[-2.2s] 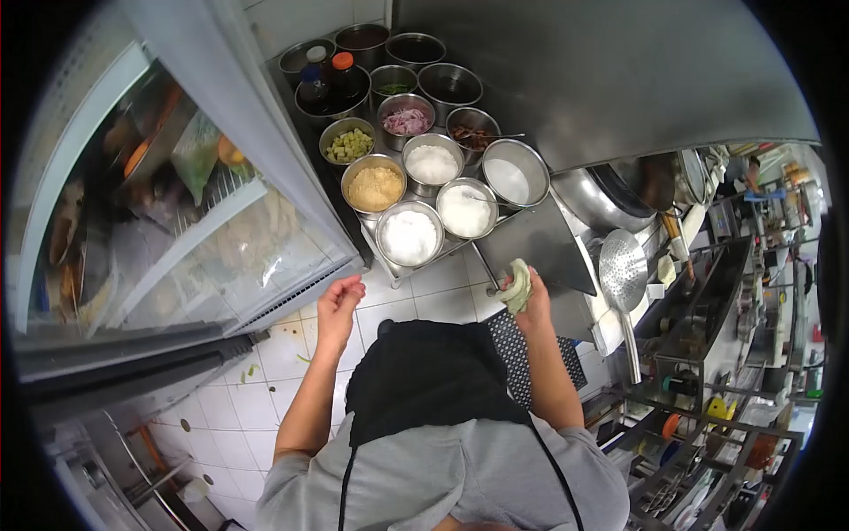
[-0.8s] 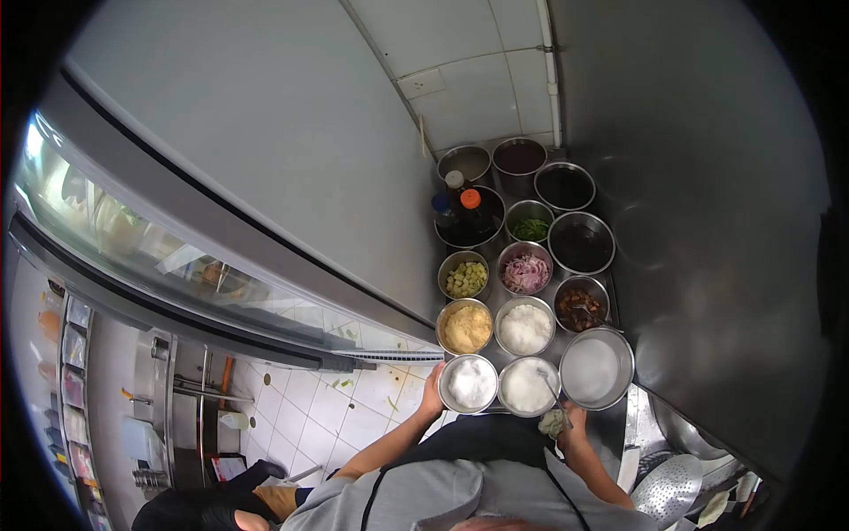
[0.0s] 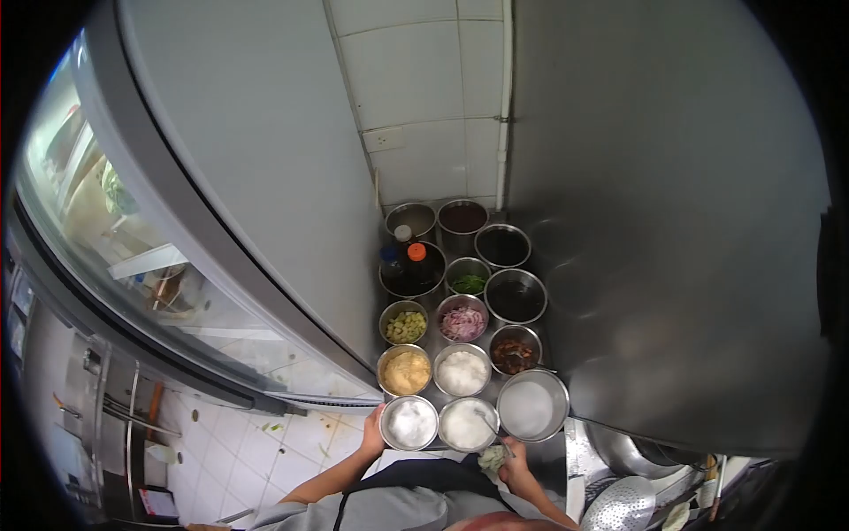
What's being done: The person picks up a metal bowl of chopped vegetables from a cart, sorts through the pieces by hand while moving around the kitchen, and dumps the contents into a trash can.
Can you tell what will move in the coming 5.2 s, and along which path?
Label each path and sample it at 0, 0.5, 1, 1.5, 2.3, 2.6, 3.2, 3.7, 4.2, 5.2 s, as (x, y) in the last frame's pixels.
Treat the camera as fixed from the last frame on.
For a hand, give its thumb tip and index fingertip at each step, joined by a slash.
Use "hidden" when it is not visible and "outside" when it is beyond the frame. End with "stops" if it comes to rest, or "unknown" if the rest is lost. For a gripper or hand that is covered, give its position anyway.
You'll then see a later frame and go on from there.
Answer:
crumpled pale green cloth: (494, 458) (493, 456) (466, 494) (432, 512) (367, 472) (362, 440) (370, 413) (375, 404) (369, 393) hidden
left hand: (381, 405)/(396, 408) (388, 403)/(395, 394) (369, 423)/(380, 427) (385, 473)/(396, 475) (367, 466)/(375, 461) (362, 437)/(369, 430) (383, 393)/(395, 401) (388, 386)/(400, 388) (383, 377)/(394, 382) (382, 385)/(389, 378)
right hand: (502, 437)/(495, 435) (506, 435)/(498, 432) (484, 476)/(472, 475) (444, 501)/(439, 499) outside/(431, 523) (446, 500)/(440, 490) (462, 447)/(486, 442) outside outside outside

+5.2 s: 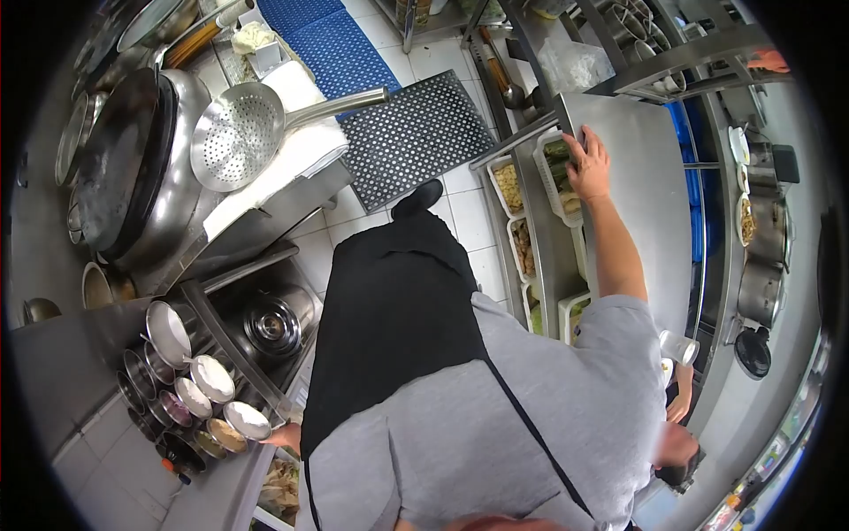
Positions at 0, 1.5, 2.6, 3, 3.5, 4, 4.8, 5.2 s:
steel cart with seasoning containers: (202, 382) (195, 394) (193, 396) (192, 399) (195, 398) (208, 400) (236, 387) (247, 382)
crumpled pale green cloth: hidden (283, 422) (282, 422) (280, 425) (288, 423) (305, 426) (335, 435) (327, 445)
left hand: (256, 437)/(256, 426) (253, 434)/(262, 418) (256, 427)/(264, 418) (256, 428)/(265, 419) (265, 426)/(271, 416) (281, 429)/(287, 419) (309, 436)/(315, 420) (306, 450)/(307, 431)
right hand: (572, 165)/(565, 135) (491, 211)/(490, 195) (252, 380)/(239, 340) (255, 378)/(235, 338) (264, 380)/(246, 338) (280, 379)/(263, 332) (325, 363)/(311, 313) (352, 352)/(331, 315)

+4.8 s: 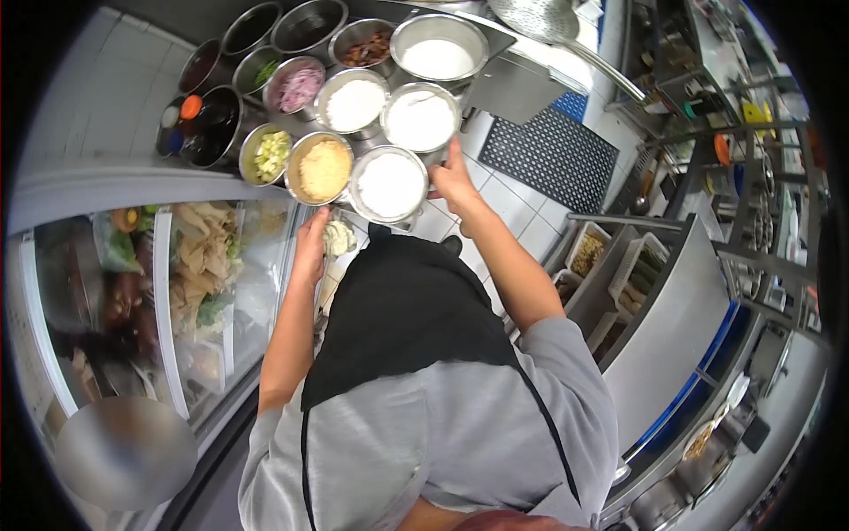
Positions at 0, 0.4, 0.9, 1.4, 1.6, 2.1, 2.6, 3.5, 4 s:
steel cart with seasoning containers: (332, 101) (348, 107) (366, 113) (358, 112) (358, 109) (366, 103) (351, 107) (319, 98) (319, 98)
crumpled pale green cloth: (338, 238) (314, 240) (287, 231) (292, 206) (298, 208) (304, 208) (291, 211) (279, 228) (281, 226)
left hand: (323, 208)/(334, 209) (296, 220)/(312, 212) (275, 209)/(281, 210) (279, 178)/(287, 189) (283, 180)/(287, 191) (295, 182)/(299, 195) (286, 183)/(295, 196) (262, 193)/(283, 184) (262, 193)/(278, 164)
right hand: (424, 171)/(456, 134) (455, 187)/(473, 150) (472, 194)/(481, 168) (474, 193)/(477, 169) (478, 193)/(477, 171) (487, 183)/(488, 169) (459, 171)/(466, 172) (316, 139)/(331, 139) (310, 141)/(330, 148)

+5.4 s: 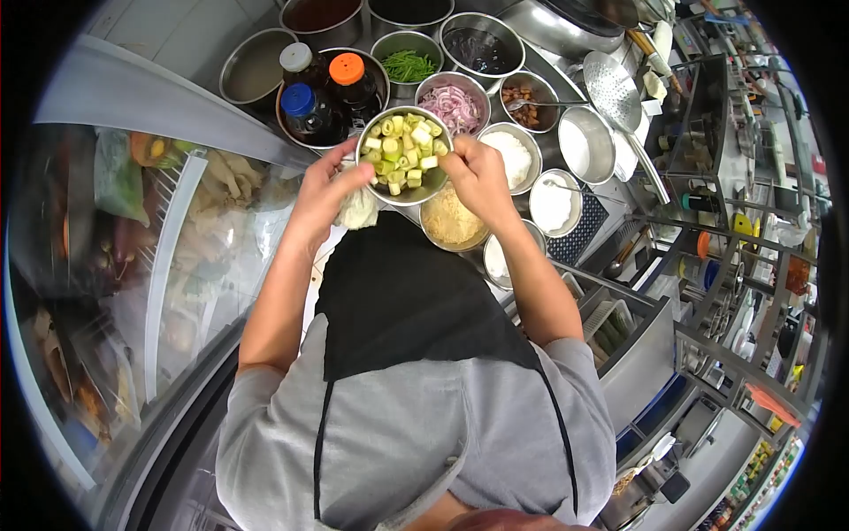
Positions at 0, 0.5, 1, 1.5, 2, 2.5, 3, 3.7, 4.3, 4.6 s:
metal bowl of chopped pale green vegetables: (405, 155) (406, 165) (415, 176) (416, 177) (414, 174) (425, 177) (419, 175) (418, 180) (428, 189) (429, 185)
crumpled pale green cloth: (357, 208) (368, 218) (371, 226) (375, 226) (373, 226) (383, 227) (378, 226) (380, 229) stops
left hand: (370, 166)/(367, 145) (371, 176)/(378, 150) (379, 181)/(383, 153) (382, 182)/(383, 155) (376, 183)/(377, 155) (392, 188)/(385, 154) (383, 184)/(381, 153) (384, 184)/(383, 159) (398, 189)/(397, 166) (392, 184)/(393, 164)
right hand: (443, 155)/(458, 166) (448, 160)/(461, 156) (447, 179)/(443, 169) (430, 178)/(425, 163) (503, 150)/(490, 141) (433, 179)/(432, 160) (469, 185)/(466, 176) (464, 177)/(462, 174) (444, 192)/(445, 187) (478, 169)/(481, 164)

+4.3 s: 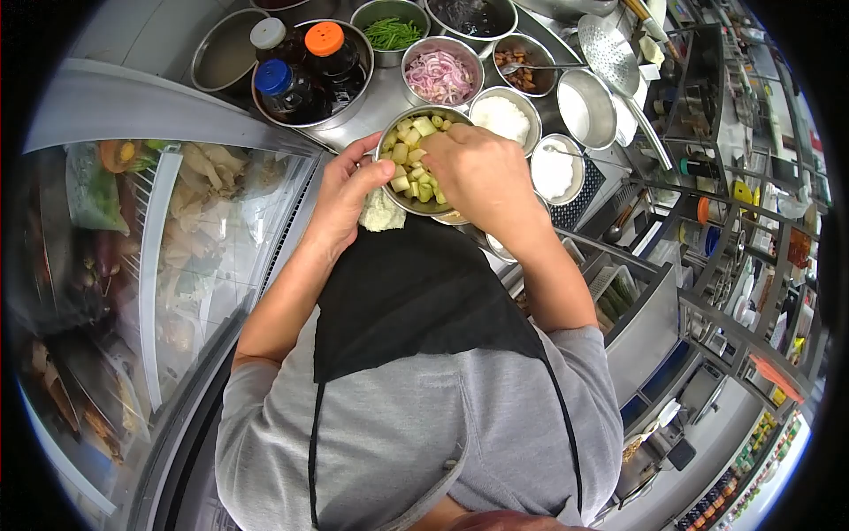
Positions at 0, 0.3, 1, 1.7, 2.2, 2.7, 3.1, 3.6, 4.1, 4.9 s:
metal bowl of chopped pale green vegetables: (423, 161) (424, 156) (420, 133) (428, 136) (417, 144) (414, 138) (414, 134) (420, 133) (418, 135) (427, 142)
crumpled pale green cloth: (382, 211) (378, 209) (382, 205) (384, 203) (378, 203) (376, 201) (376, 193) (380, 192) (379, 196) (385, 198)
left hand: (390, 163)/(387, 138) (384, 157)/(383, 136) (376, 145)/(384, 120) (388, 152)/(381, 117) (381, 159)/(372, 128) (377, 156)/(366, 124) (379, 147)/(369, 115) (383, 143)/(372, 112) (382, 146)/(372, 114) (394, 153)/(379, 117)
right hand: (442, 163)/(442, 157) (479, 136)/(482, 131) (486, 123)/(478, 106) (490, 124)/(481, 111) (471, 133)/(470, 124) (432, 169)/(424, 151) (475, 135)/(472, 116) (461, 157)/(466, 158) (453, 159)/(459, 161) (450, 176)/(452, 160)

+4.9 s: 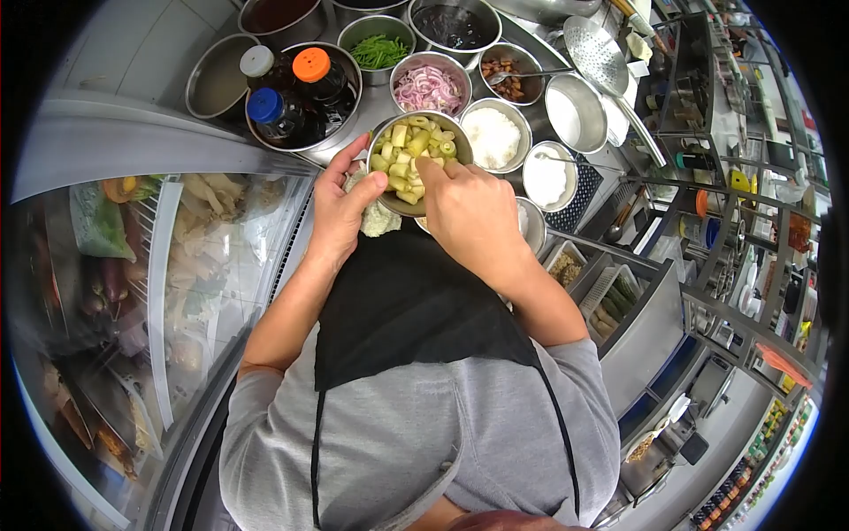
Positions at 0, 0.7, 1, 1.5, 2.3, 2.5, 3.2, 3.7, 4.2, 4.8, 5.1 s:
left hand: (385, 174)/(370, 138) (368, 168)/(369, 141) (380, 171)/(368, 137) (375, 172)/(367, 141) (387, 180)/(373, 139) (383, 178)/(372, 144) (386, 176)/(376, 143) (376, 155)/(383, 145) (370, 166)/(368, 145) (394, 182)/(377, 146) (373, 173)/(372, 150)
right hand: (440, 193)/(440, 178) (469, 150)/(467, 148) (463, 149)/(448, 149) (416, 173)/(424, 168) (431, 193)/(429, 183) (445, 187)/(446, 183) (450, 187)/(458, 182) (469, 139)/(481, 160) (458, 148)/(469, 164) (431, 158)/(433, 149) (449, 143)/(449, 143)

